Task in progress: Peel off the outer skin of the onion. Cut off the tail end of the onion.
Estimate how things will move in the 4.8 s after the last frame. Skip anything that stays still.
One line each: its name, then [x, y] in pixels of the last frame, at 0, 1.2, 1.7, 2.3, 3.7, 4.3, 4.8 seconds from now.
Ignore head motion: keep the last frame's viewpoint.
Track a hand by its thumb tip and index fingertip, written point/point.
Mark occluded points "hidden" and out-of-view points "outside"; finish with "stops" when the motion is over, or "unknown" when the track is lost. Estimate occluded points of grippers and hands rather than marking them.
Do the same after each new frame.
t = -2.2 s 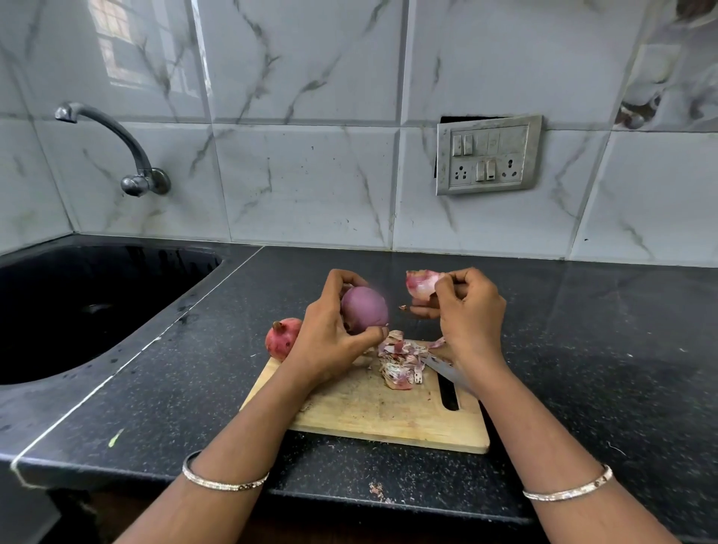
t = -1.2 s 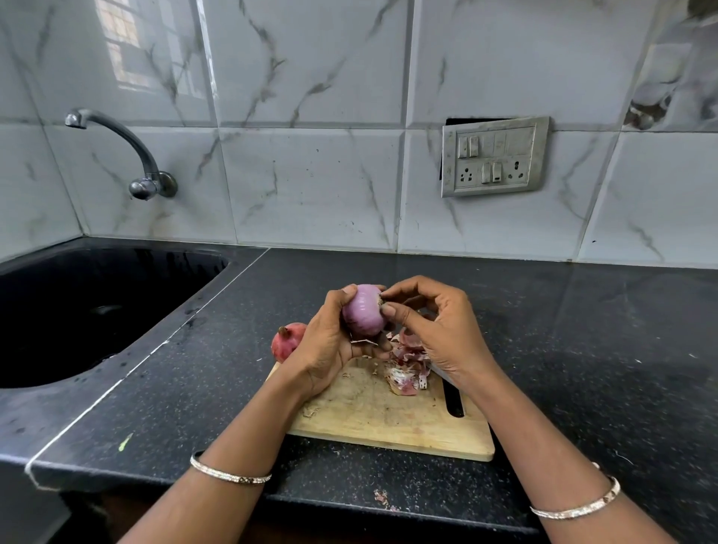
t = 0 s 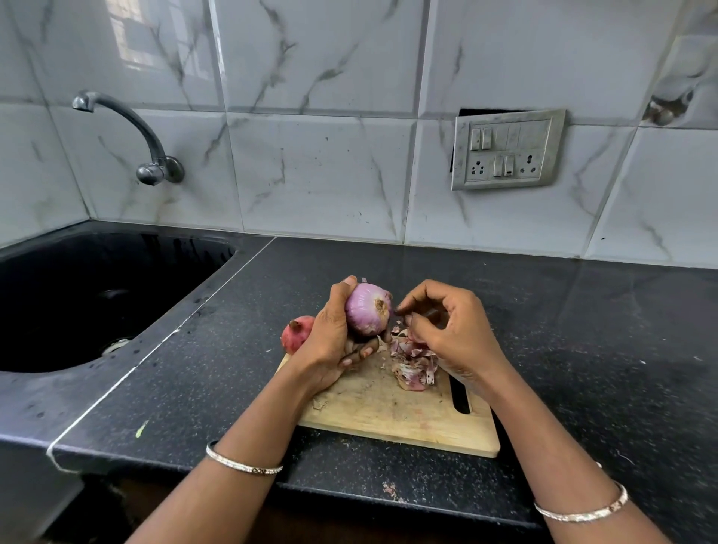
peeled purple onion: [368, 308] [363, 361] [353, 362] [358, 357] [361, 352] [354, 357] [345, 349]
black-handled knife: hidden [473, 395] [432, 369] [416, 381] [380, 343] [421, 370] [439, 357]
left hand: [353, 277]/[389, 313] [393, 380]/[362, 333] [385, 393]/[353, 336] [383, 383]/[364, 324] [380, 376]/[367, 326] [378, 378]/[353, 329] [357, 352]/[346, 323]
right hand: [405, 317]/[401, 313] [471, 401]/[489, 399] [435, 364]/[418, 358] [423, 377]/[408, 377] [402, 367]/[389, 364] [429, 368]/[418, 379] [451, 356]/[438, 341]

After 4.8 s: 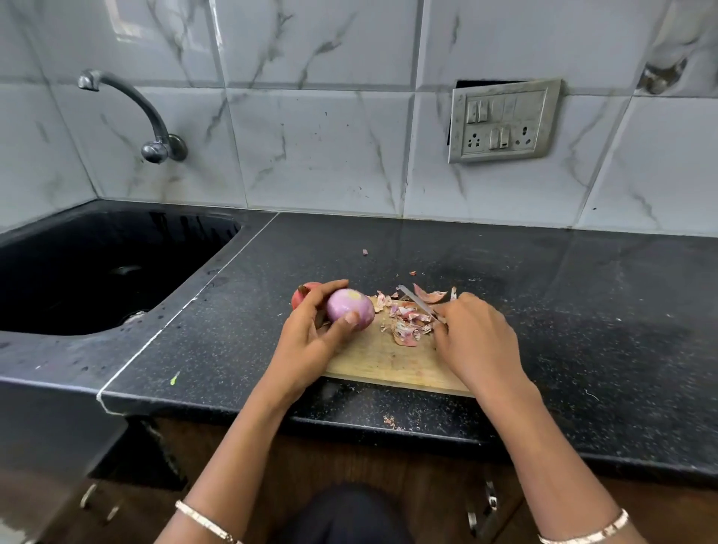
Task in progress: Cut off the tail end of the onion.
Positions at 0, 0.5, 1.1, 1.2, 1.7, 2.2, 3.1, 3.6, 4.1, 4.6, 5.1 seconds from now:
peeled purple onion: [349, 308] [359, 289] [384, 298] [385, 302] [395, 310] [392, 310] [395, 315] [392, 309] [386, 309] [388, 311] [382, 311]
black-handled knife: [432, 313] [459, 335] stops
left hand: [360, 311]/[350, 286] [335, 270]/[375, 284] [362, 285]/[379, 269] [369, 286]/[384, 272] [384, 306]/[393, 286] [403, 334]/[393, 286] [394, 324]/[389, 292] [381, 304]/[384, 285] [397, 316]/[390, 278] [367, 293]/[384, 291] [358, 282]/[388, 294]
right hand: [443, 314]/[432, 303] [364, 300]/[366, 270] [405, 269]/[382, 274] [388, 273]/[376, 276] [396, 283]/[386, 300] [385, 282]/[381, 295] [398, 286]/[388, 302] [399, 278]/[384, 300] [389, 282]/[377, 301] [375, 286]/[369, 298] [392, 272]/[362, 303]

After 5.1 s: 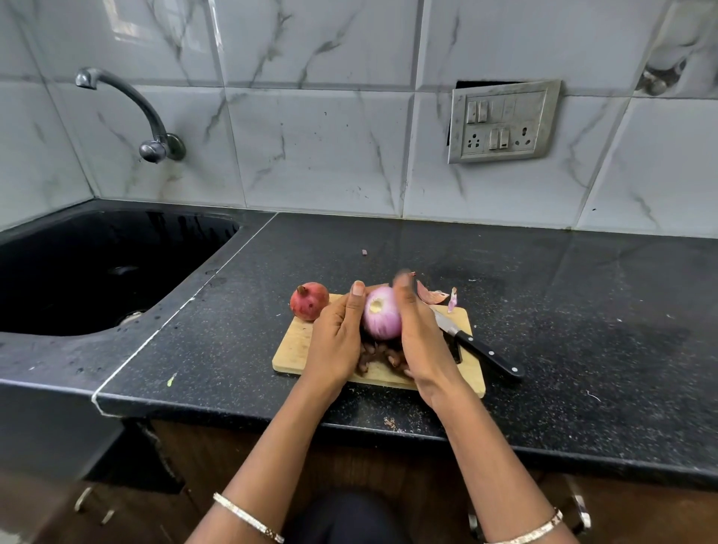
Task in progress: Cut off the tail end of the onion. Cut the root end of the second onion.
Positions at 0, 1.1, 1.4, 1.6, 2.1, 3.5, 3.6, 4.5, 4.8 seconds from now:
peeled purple onion: [383, 312] [382, 312] [385, 309] [393, 316] [394, 320] [328, 287] stops
unpeeled red onion: [309, 301] [309, 301] [309, 301] [309, 301] [309, 301] [271, 285] [277, 284] [365, 324] [365, 316]
black-handled knife: [458, 334] [458, 334] [458, 334] [458, 334] [458, 334] [458, 334] [458, 334] [451, 330] [447, 314]
left hand: [358, 282]/[389, 294] [360, 284]/[382, 285] [351, 298]/[366, 287] [350, 288]/[375, 290] [377, 295]/[386, 298] [289, 287]/[260, 273] [295, 289]/[265, 271] [382, 345]/[370, 293] [379, 333]/[368, 300]
right hand: [392, 272]/[362, 303] [375, 318]/[370, 297] [365, 331]/[375, 289] [365, 328]/[376, 292] [408, 290]/[379, 298] [312, 308]/[326, 271] [306, 309]/[324, 271] [455, 338]/[463, 325] [458, 326]/[461, 320]

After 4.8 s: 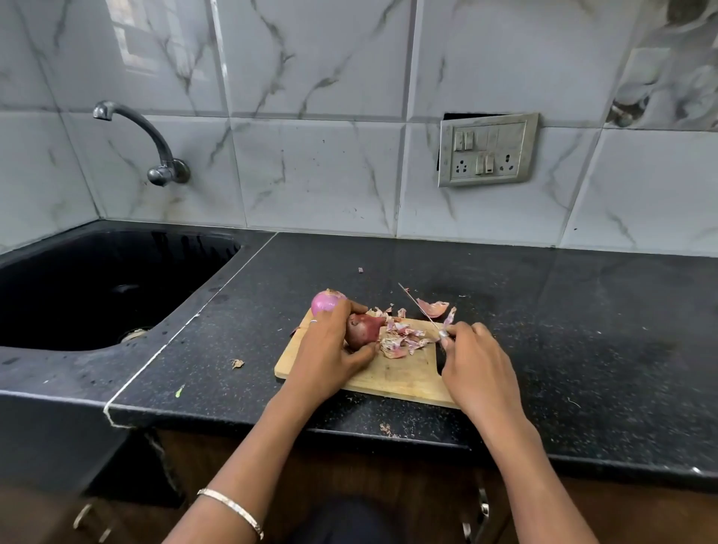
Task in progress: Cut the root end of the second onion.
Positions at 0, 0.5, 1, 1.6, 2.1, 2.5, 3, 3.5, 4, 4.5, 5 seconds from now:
black-handled knife: [438, 328] [410, 333] [403, 340] [394, 329] [392, 325] [387, 316] [395, 333] [392, 316] [401, 308] [405, 306] [425, 309]
right hand: [448, 338]/[451, 333] [411, 342]/[405, 312] [410, 349]/[399, 316] [400, 334]/[391, 308] [400, 331]/[389, 311] [395, 333]/[385, 324] [403, 339]/[395, 315] [385, 314]/[384, 328] [381, 308]/[381, 316] [381, 307]/[384, 312] [409, 300]/[405, 312]

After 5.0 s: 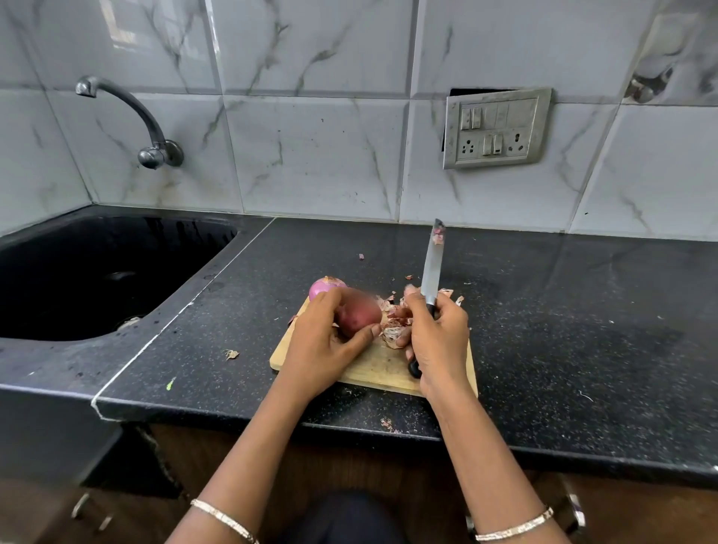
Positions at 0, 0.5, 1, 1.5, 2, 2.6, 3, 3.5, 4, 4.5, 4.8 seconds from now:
unpeeled red onion: [359, 314] [359, 324] [356, 315] [353, 319] [352, 321] [351, 324] stops
black-handled knife: [429, 297] [409, 317] [431, 347] [394, 348] [389, 349] [385, 348] [400, 328] [406, 321] [432, 321] [405, 335] [399, 346]
left hand: [378, 329]/[363, 298] [371, 337]/[375, 301] [365, 327]/[363, 295] [369, 336]/[362, 298] [367, 339]/[359, 301] [368, 343]/[355, 307] [367, 347]/[351, 312] [372, 350]/[352, 311] [368, 350]/[353, 310] [376, 348]/[359, 305] [368, 350]/[354, 306]
right hand: [412, 288]/[408, 300] [411, 314]/[397, 307] [418, 353]/[410, 344] [392, 345]/[384, 323] [384, 342]/[384, 308] [379, 341]/[379, 302] [395, 331]/[399, 293] [376, 322]/[382, 325] [410, 322]/[414, 303] [407, 328]/[396, 290] [399, 347]/[386, 310]

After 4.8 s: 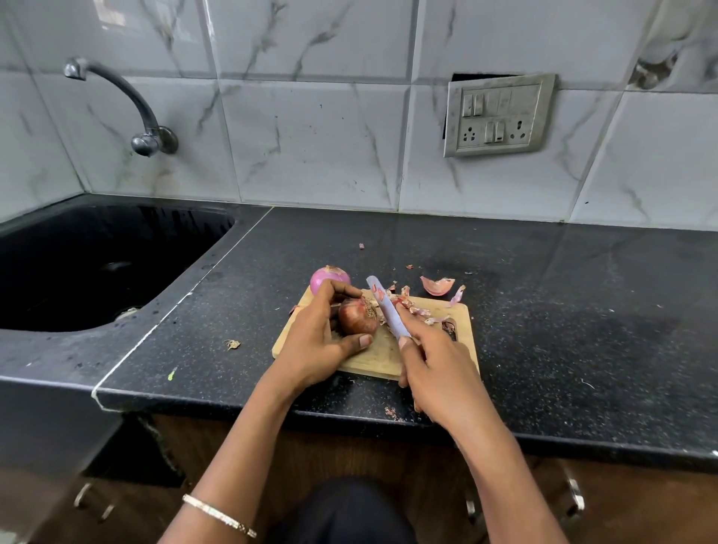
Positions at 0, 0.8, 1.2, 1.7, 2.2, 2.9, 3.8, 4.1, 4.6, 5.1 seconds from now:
unpeeled red onion: [357, 316] [358, 318] [357, 312] [366, 288] [367, 290] [360, 296] [363, 297] stops
black-handled knife: [403, 335] [399, 331] [399, 336] [418, 266] [406, 294] [402, 296] [392, 325] [387, 330] [389, 333] [384, 332]
left hand: [372, 339]/[356, 295] [371, 339]/[356, 294] [370, 335]/[353, 293] [357, 259]/[382, 262] [352, 249]/[400, 270] [334, 258]/[362, 270] [345, 246]/[385, 278] [347, 249]/[385, 278] [358, 271]/[386, 283] [358, 270]/[378, 287]
right hand: [403, 336]/[389, 299] [402, 333]/[392, 290] [403, 337]/[390, 298] [415, 259]/[410, 214] [364, 298]/[372, 240] [363, 295]/[364, 249] [393, 302]/[391, 256] [388, 309]/[386, 262] [388, 304]/[387, 262] [382, 306]/[383, 261]

